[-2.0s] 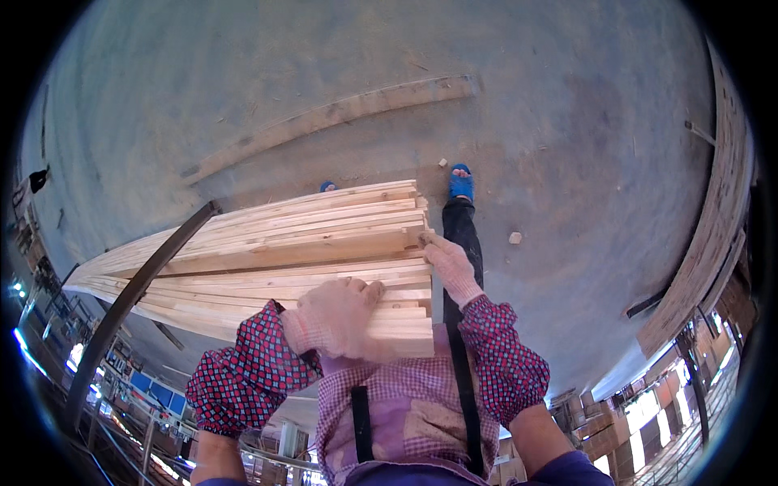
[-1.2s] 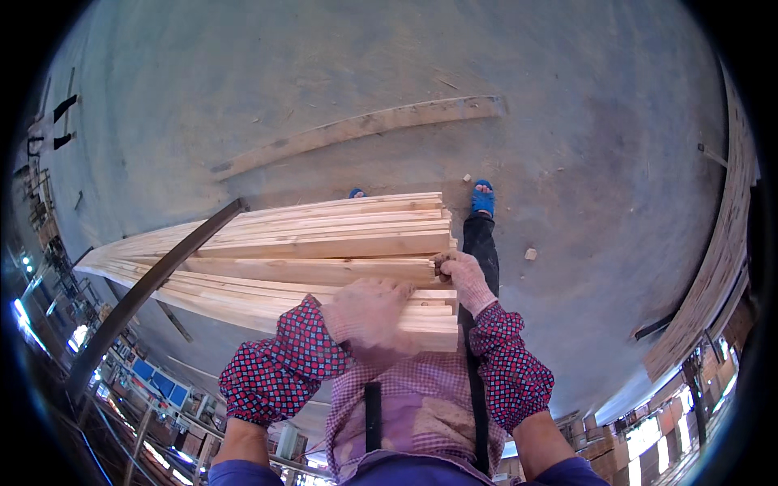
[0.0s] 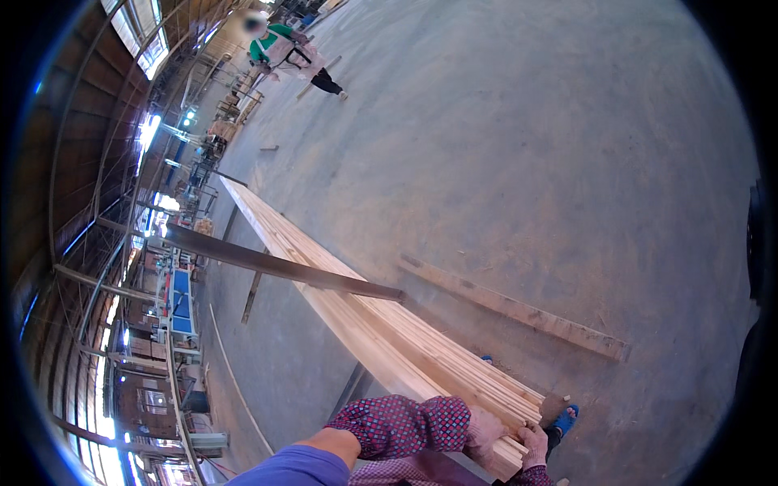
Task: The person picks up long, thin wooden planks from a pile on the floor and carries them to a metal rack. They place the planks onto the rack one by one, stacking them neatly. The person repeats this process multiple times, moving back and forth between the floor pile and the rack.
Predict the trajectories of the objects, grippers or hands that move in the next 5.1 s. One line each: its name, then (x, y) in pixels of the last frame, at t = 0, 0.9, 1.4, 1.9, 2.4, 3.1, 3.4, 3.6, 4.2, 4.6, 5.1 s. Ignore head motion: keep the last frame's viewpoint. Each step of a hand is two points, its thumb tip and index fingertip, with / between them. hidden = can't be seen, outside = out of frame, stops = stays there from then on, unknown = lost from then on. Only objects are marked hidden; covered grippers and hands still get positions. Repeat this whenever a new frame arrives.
thin pale wooden plank: (407, 355) (409, 354) (411, 351) (410, 350) (421, 365) (410, 367) stops
left hand: (485, 456)/(496, 436) (491, 439)/(499, 429) (485, 446)/(501, 422) (490, 438)/(500, 419) (481, 441)/(487, 422) (469, 447)/(491, 411) (470, 447)/(494, 411) (472, 448)/(494, 411) (473, 447)/(493, 409) (476, 446)/(492, 409) (480, 443)/(494, 409)
right hand: (522, 431)/(522, 422) (520, 424)/(522, 418) (519, 424)/(519, 418) (519, 424)/(518, 420) (512, 425)/(513, 420) (531, 443)/(530, 437) (488, 456)/(515, 446) (496, 447)/(516, 442) (486, 448)/(506, 441) (488, 445)/(507, 440) (522, 442)/(531, 437)

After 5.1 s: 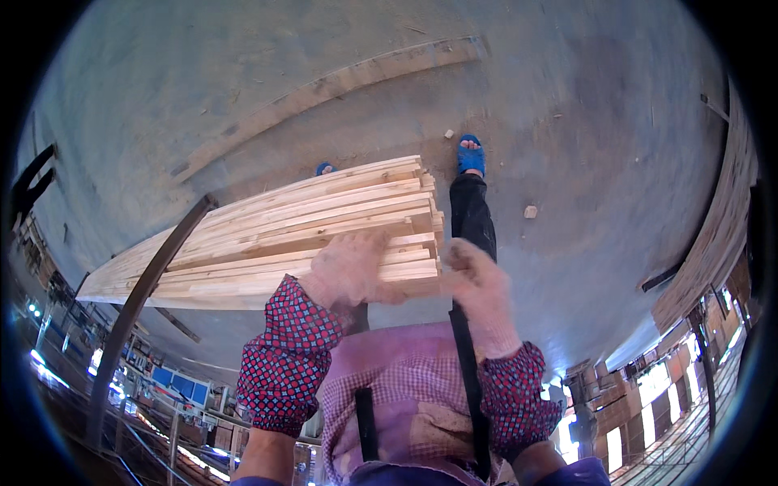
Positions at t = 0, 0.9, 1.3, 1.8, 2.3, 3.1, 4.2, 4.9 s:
left hand: (400, 301)/(380, 237) (409, 299)/(394, 248) (415, 296)/(397, 247) (412, 296)/(396, 248) (406, 269)/(399, 243) (419, 283)/(401, 237) (409, 279)/(397, 244) (411, 281)/(399, 242)
right hand: (448, 271)/(456, 242) (423, 224)/(424, 221) (424, 221)/(422, 218) (426, 219)/(421, 213) (429, 216)/(424, 210) (433, 210)/(428, 204) (434, 210)/(429, 206) (433, 210)/(431, 210)

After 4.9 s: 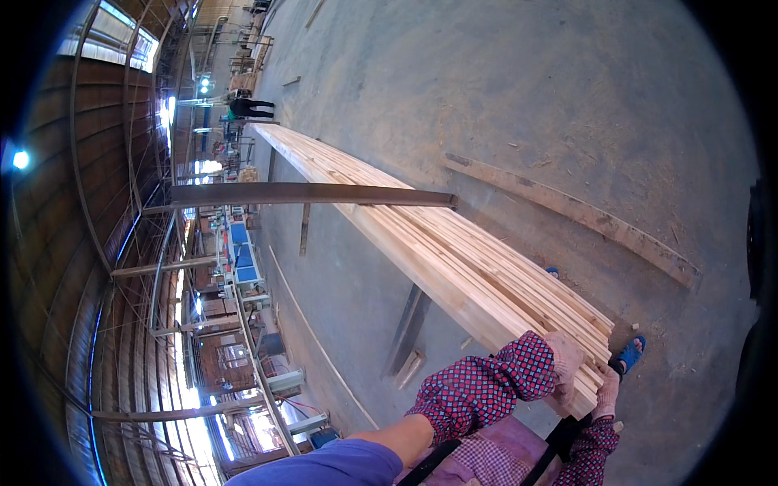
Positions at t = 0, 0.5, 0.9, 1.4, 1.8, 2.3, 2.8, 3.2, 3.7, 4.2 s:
thin pale wooden plank: (474, 279) (474, 279) (474, 279) (475, 281) (478, 282) (514, 314) (564, 357) (600, 385) (608, 396) (619, 338)
left hand: (558, 392)/(570, 364) (557, 397)/(570, 363) (555, 399)/(567, 364) (554, 402)/(567, 368) (549, 406)/(569, 367) (551, 404)/(559, 375) (550, 396)/(565, 362) (549, 404)/(565, 362) (547, 401)/(561, 364) (548, 396)/(564, 358)
right hand: (592, 364)/(589, 363) (592, 365)/(589, 361) (591, 364)/(588, 363) (585, 366)/(587, 364) (580, 361)/(583, 358) (640, 432)/(643, 433) (610, 418)/(619, 403) (666, 456)/(672, 447) (637, 427)/(641, 423) (675, 423)/(682, 412)

